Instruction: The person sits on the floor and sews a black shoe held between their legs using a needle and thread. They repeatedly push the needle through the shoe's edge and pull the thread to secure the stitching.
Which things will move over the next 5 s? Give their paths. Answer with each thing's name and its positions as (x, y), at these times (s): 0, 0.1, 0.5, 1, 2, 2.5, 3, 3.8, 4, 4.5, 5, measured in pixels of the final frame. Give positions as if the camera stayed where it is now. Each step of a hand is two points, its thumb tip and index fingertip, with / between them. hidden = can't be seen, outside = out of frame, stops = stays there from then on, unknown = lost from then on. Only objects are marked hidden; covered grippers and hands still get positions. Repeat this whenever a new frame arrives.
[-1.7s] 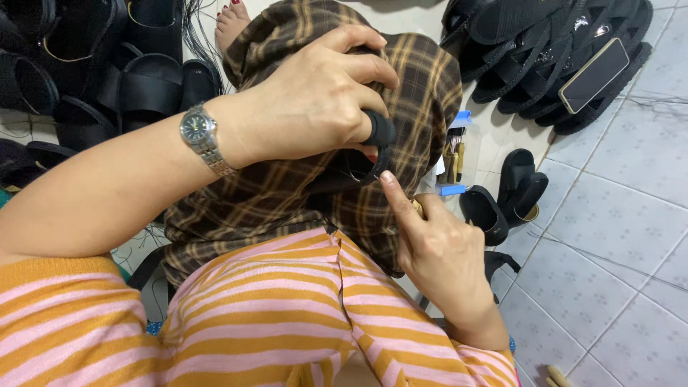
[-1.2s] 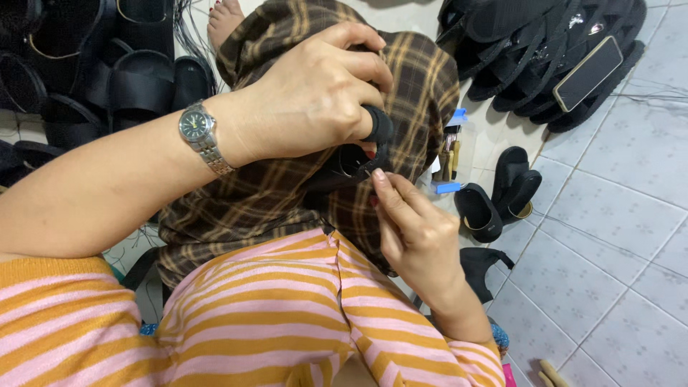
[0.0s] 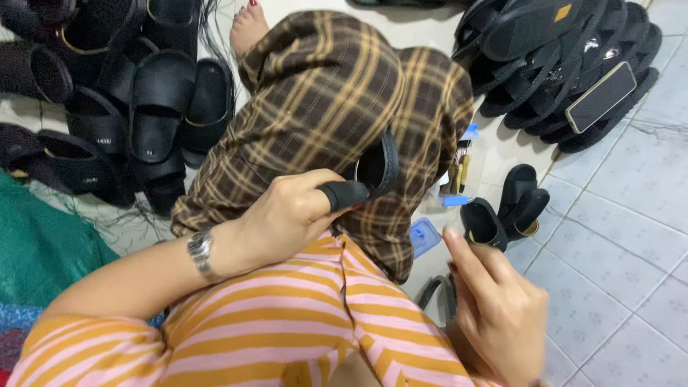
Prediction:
wooden-handled sewing awl: (471, 239) (435, 224) (422, 215) (405, 199) (432, 232) (431, 235) (614, 257) (412, 206) (408, 205) (373, 272) (426, 203)
black slide sandal: (376, 167) (376, 167) (376, 167) (376, 167) (382, 185) (372, 187) stops
black sewing thread: (406, 213) (390, 199) (379, 192) (371, 179) (386, 210) (366, 203) (310, 157) (366, 186) (372, 179) (355, 223) hidden
left hand: (343, 204)/(358, 189) (336, 204)/(352, 196) (343, 203)/(344, 197) (340, 197)/(335, 200) (365, 198)/(376, 165) (339, 204)/(341, 188) unknown
right hand: (460, 271)/(435, 229) (431, 239)/(416, 212) (420, 229)/(397, 191) (402, 207)/(380, 184) (396, 234)/(398, 233) (401, 226)/(390, 212) (625, 232)/(673, 245) (375, 193)/(380, 184) (383, 185)/(380, 191) (362, 271)/(346, 258) (416, 204)/(395, 181)

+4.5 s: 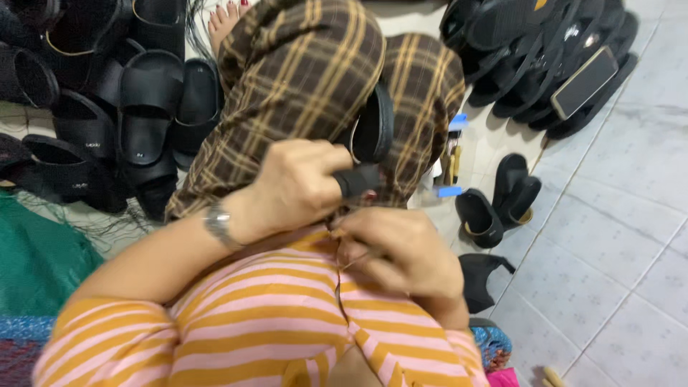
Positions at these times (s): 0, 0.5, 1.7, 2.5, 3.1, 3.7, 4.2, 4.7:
wooden-handled sewing awl: (371, 250) (421, 187) (405, 187) (395, 189) (423, 221) (378, 214) (592, 224) (412, 186)
black slide sandal: (371, 127) (371, 127) (367, 141) (375, 134) (377, 145) (379, 132) stops
black sewing thread: (353, 204) hidden (367, 153) (367, 166) (383, 196) (348, 189) (317, 141) (372, 161)
right hand: (360, 249)/(344, 239) (410, 190)/(389, 165) (391, 185)/(384, 160) (390, 189)/(389, 178) (386, 218)/(388, 213) (355, 207)/(355, 184) (574, 209)/(602, 198) (386, 165)/(387, 174)

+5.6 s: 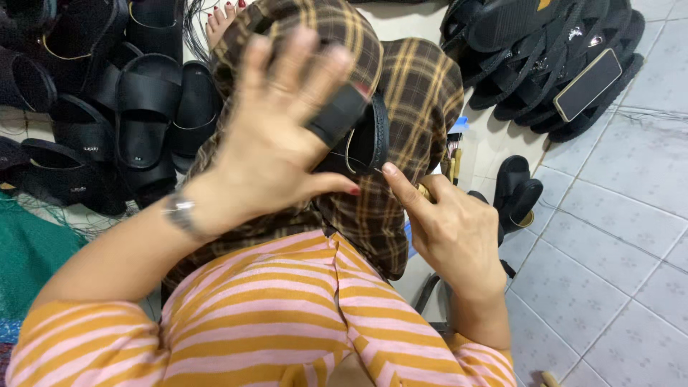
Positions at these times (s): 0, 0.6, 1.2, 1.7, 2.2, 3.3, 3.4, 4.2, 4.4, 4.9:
wooden-handled sewing awl: (423, 190) (405, 181) (394, 200) (414, 211) (426, 230) (617, 269) (627, 285) (367, 250) (425, 264) (422, 202)
black slide sandal: (367, 140) (371, 138) (371, 143) (371, 143) (373, 152) (368, 146) stops
black sewing thread: (342, 157) (348, 168) (355, 181) (374, 189) (377, 210) (300, 142) (306, 150) (352, 213) (307, 147) (355, 170)
left hand: (353, 194)/(368, 94) (378, 162)/(375, 112) (346, 209)/(328, 202) (354, 198)/(367, 176) (355, 176)/(367, 149) unknown
right hand: (416, 196)/(388, 165) (394, 200)/(381, 158) (390, 201)/(392, 190) (416, 220)/(393, 196) (383, 230)/(388, 224) (646, 274)/(654, 281) (645, 265)/(654, 280) (363, 253)/(346, 248) (417, 265)/(384, 245) (419, 211)/(387, 174)

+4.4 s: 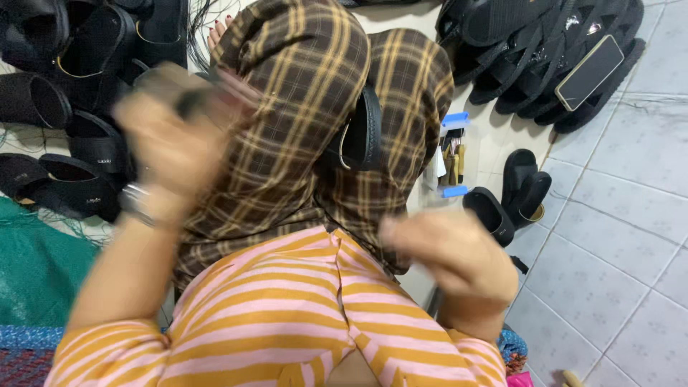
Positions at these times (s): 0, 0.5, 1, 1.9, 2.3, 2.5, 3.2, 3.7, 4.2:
wooden-handled sewing awl: (421, 247) (420, 190) (402, 176) (380, 194) (423, 241) (416, 229) (363, 218) (466, 204) (401, 202)
black sewing thread: (306, 142) (352, 162) (353, 167) (356, 176) (376, 206) (373, 205) (339, 197) (359, 177) (360, 180)
left hand: (233, 93)/(202, 100) (353, 181)/(337, 126) (380, 154)/(372, 111) (346, 191)/(352, 172) (355, 182)/(358, 159) (360, 181)/(363, 152) (315, 204)/(307, 203) (319, 171)/(310, 148) (354, 165)/(327, 166)
right hand: (414, 248)/(381, 230) (418, 200)/(384, 164) (400, 198)/(377, 157) (383, 198)/(378, 184) (392, 237)/(396, 207) (379, 226)/(382, 222) (371, 203)/(374, 197) (461, 192)/(464, 181) (367, 191)/(366, 193)

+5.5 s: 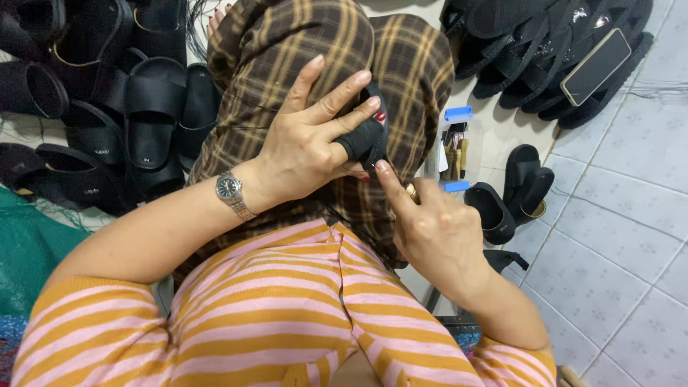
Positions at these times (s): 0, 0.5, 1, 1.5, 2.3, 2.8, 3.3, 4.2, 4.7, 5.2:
wooden-handled sewing awl: (411, 190) (398, 200) (380, 195) (440, 246) (414, 231) (437, 217) (592, 250) (371, 255) (411, 195) (405, 197)
black slide sandal: (370, 124) (369, 130) (358, 136) (358, 136) (364, 134) (368, 138) (355, 136) (355, 136) (355, 136) (364, 134)
black sewing thread: hidden hidden (309, 167) (382, 203) (374, 205) (390, 206) (291, 150) (345, 211) (296, 147) (316, 162)
left hand: (382, 166)/(374, 117) (374, 157)/(372, 133) (332, 229)/(344, 219) (345, 195)/(356, 181) (356, 183)/(365, 147) (357, 189)/(353, 173) (101, 60)/(65, 54) (348, 200)/(319, 191) (204, 96)/(146, 85) (373, 168)/(366, 135)
right hand: (406, 208)/(380, 165) (387, 200)/(377, 178) (384, 200)/(378, 187) (433, 248)/(407, 217) (379, 236)/(390, 217) (413, 216)/(410, 217) (626, 275)/(643, 262) (359, 254)/(343, 251) (403, 204)/(377, 177) (402, 216)/(376, 175)

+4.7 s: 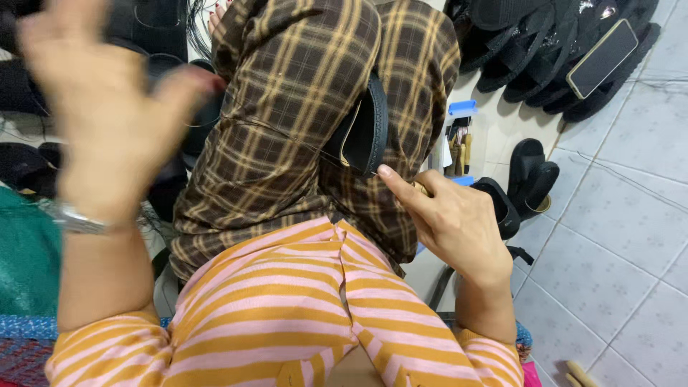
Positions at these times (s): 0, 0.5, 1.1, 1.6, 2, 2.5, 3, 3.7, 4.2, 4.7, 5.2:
wooden-handled sewing awl: (419, 188) (414, 190) (389, 203) (413, 213) (424, 231) (423, 215) (619, 239) (414, 201) (408, 196) (420, 213) (409, 204)
black slide sandal: (362, 129) (373, 125) (367, 139) (367, 139) (372, 138) stops
black sewing thread: (301, 140) (322, 155) (356, 179) (372, 189) (380, 206) (367, 195) (303, 153) (366, 188) (366, 177) (370, 186) (367, 178)
left hand: (207, 88)/(148, 77) (380, 161)/(373, 127) (338, 220)/(331, 210) (357, 204)/(365, 187) (360, 184)/(368, 155) (344, 192)/(338, 181) (69, 49)/(48, 56) (352, 195)/(320, 192) (352, 151)/(337, 165) (321, 184)/(330, 167) (364, 164)/(337, 172)
right hand: (411, 197)/(384, 169) (410, 210)/(383, 167) (386, 210)/(387, 197) (414, 222)/(389, 198) (387, 227)/(389, 224) (399, 214)/(389, 208) (644, 214)/(654, 225) (379, 188)/(379, 182) (374, 188)/(373, 192) (395, 199)/(403, 170) (373, 193)/(372, 197)

